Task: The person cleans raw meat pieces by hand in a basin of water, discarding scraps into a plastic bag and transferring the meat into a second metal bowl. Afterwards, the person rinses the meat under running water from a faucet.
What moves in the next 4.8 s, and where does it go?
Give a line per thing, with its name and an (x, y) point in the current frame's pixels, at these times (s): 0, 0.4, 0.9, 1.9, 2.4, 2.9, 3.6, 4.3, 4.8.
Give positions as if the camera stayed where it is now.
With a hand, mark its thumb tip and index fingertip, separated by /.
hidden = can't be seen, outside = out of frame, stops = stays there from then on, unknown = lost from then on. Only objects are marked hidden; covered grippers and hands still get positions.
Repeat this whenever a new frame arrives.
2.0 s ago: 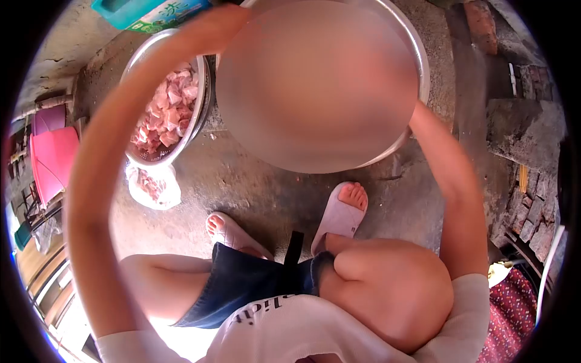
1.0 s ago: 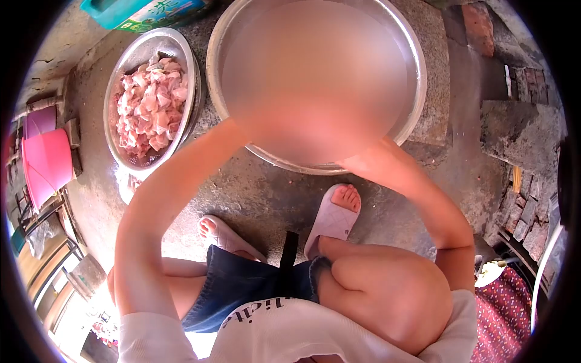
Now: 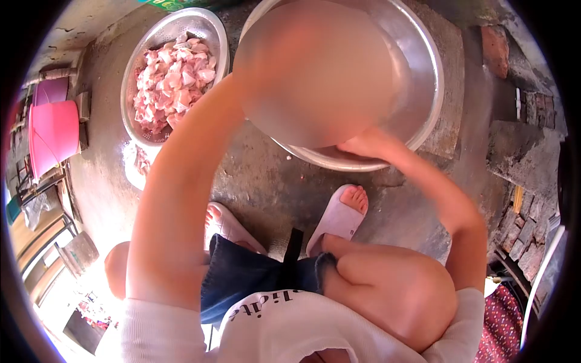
handful of raw meat pieces: hidden hidden (375, 100) (236, 63) hidden hidden hidden hidden hidden
small bits of raw meat: hidden hidden hidden hidden hidden hidden hidden (297, 101) (309, 80)
left hand: (319, 39)/(313, 27) (359, 65)/(360, 69) (360, 60)/(404, 89) (237, 14)/(273, 52) (201, 65)/(223, 87) (103, 117)/(106, 116) (307, 117)/(307, 118) (308, 89)/(311, 99) (314, 75)/(317, 80)
right hand: (339, 141)/(337, 137) (379, 101)/(376, 97) (422, 96)/(412, 85) (389, 85)/(387, 66) (275, 66)/(261, 43) (361, 54)/(357, 46) (327, 112)/(325, 104) (358, 52)/(362, 51) (330, 133)/(324, 128)

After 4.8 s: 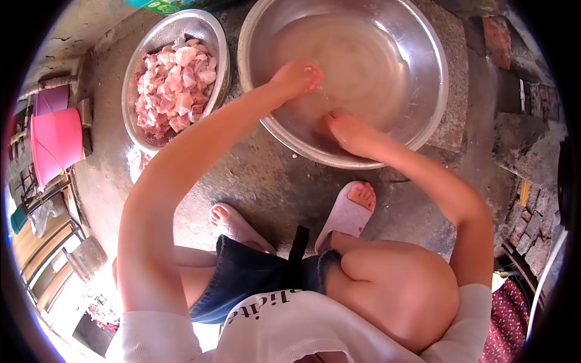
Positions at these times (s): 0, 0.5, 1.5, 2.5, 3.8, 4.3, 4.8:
small bits of raw meat: (311, 77) (386, 48) (254, 86) hidden hidden hidden hidden
left hand: (317, 72)/(320, 77) (391, 60)/(386, 54) (276, 65)/(282, 78) (335, 55)/(359, 75) (271, 63)/(286, 52) (328, 75)/(333, 85) (177, 73)/(192, 46)
right hand: (335, 131)/(330, 125) (378, 113)/(375, 110) (348, 101)/(348, 97) (400, 61)/(339, 75) (315, 69)/(314, 67) (330, 86)/(327, 80) (326, 14)/(325, 9)

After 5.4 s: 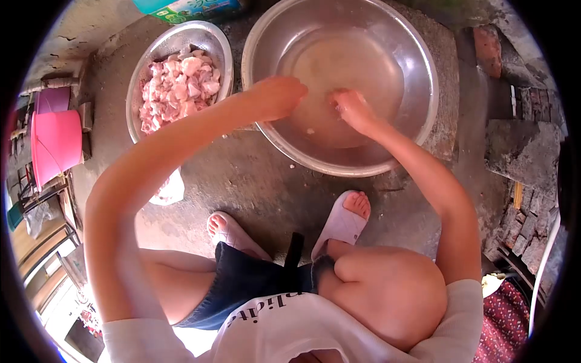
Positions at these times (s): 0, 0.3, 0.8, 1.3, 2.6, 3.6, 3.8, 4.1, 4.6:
left hand: (295, 100)/(302, 94) (317, 127)/(315, 123) (308, 110)/(311, 109) (307, 86)/(311, 84) (116, 119)/(162, 131) (215, 198)/(215, 195) (218, 145)/(215, 141) (225, 138)/(221, 137) (289, 168)/(287, 163)
right hand: (340, 106)/(336, 102) (344, 121)/(340, 130) (378, 91)/(366, 98) (320, 124)/(321, 127) (108, 192)/(126, 195) (343, 146)/(344, 143) (350, 144)/(351, 142) (355, 133)/(356, 131) (356, 118)/(354, 116)

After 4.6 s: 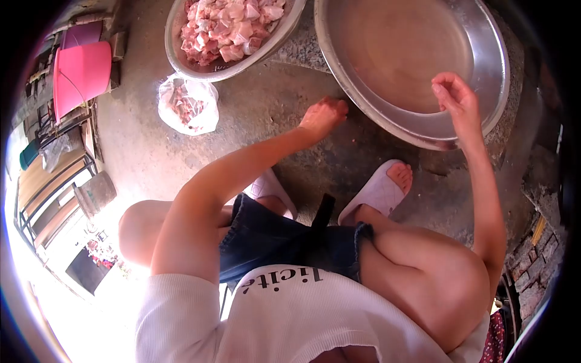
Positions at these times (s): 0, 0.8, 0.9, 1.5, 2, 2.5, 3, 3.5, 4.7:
large steel basin: (411, 54) (411, 54) (411, 54) (411, 54) (420, 45) (458, 64) (460, 63) (522, 74) (415, 28)
steel colander of raw meat: (233, 23) (233, 23) (233, 23) (233, 23) (233, 23) (233, 23) (233, 23) (233, 23) (224, 11)
left hand: (342, 118)/(341, 113) (180, 146)/(187, 121) (239, 147)/(246, 125) unknown
right hand: (434, 84)/(433, 82) (438, 60)/(439, 55) (444, 58)/(443, 52) unknown

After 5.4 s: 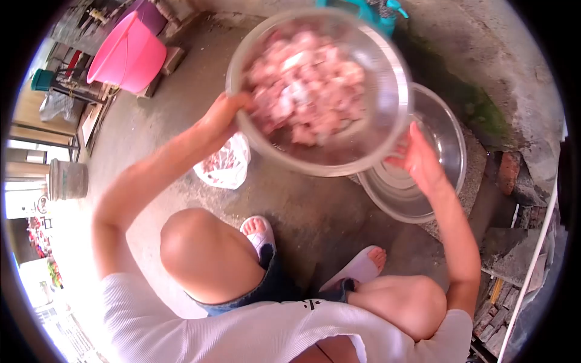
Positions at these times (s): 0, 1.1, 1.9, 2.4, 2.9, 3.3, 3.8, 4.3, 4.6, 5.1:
steel colander of raw meat: (319, 92) (422, 169) (420, 162) (416, 172) stops
small steel bowl: hidden (318, 88) (313, 66) (454, 96) (454, 118) (454, 131) (427, 151) (301, 62) (263, 68) (257, 66)
left hand: (252, 103)/(256, 104) (262, 106)/(272, 71) (266, 100)/(267, 99) (416, 95)/(415, 91) unknown
right hand: (413, 128)/(399, 126) (449, 204)/(453, 198) (446, 188)/(450, 183) unknown

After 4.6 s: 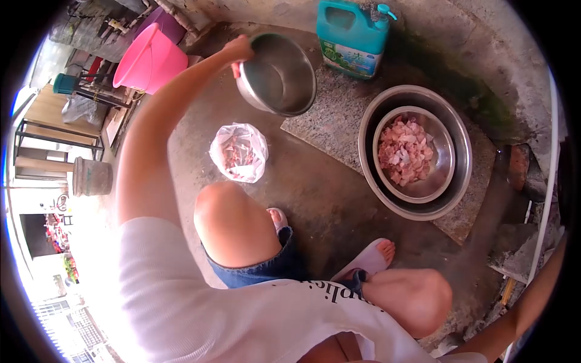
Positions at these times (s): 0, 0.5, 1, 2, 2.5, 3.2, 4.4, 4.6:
steel colander of raw meat: (413, 154) (413, 154) (413, 154) (437, 130) (425, 152) (419, 143) (415, 146) (413, 144)
small steel bowl: (276, 74) (270, 73) (323, 106) stops
left hand: (248, 53)/(244, 53) (277, 42)/(279, 37) (289, 103)/(286, 93) (407, 137)/(412, 131) (394, 154)/(401, 146) (397, 148)/(397, 145) (396, 155)/(398, 158) (392, 152)/(396, 154)

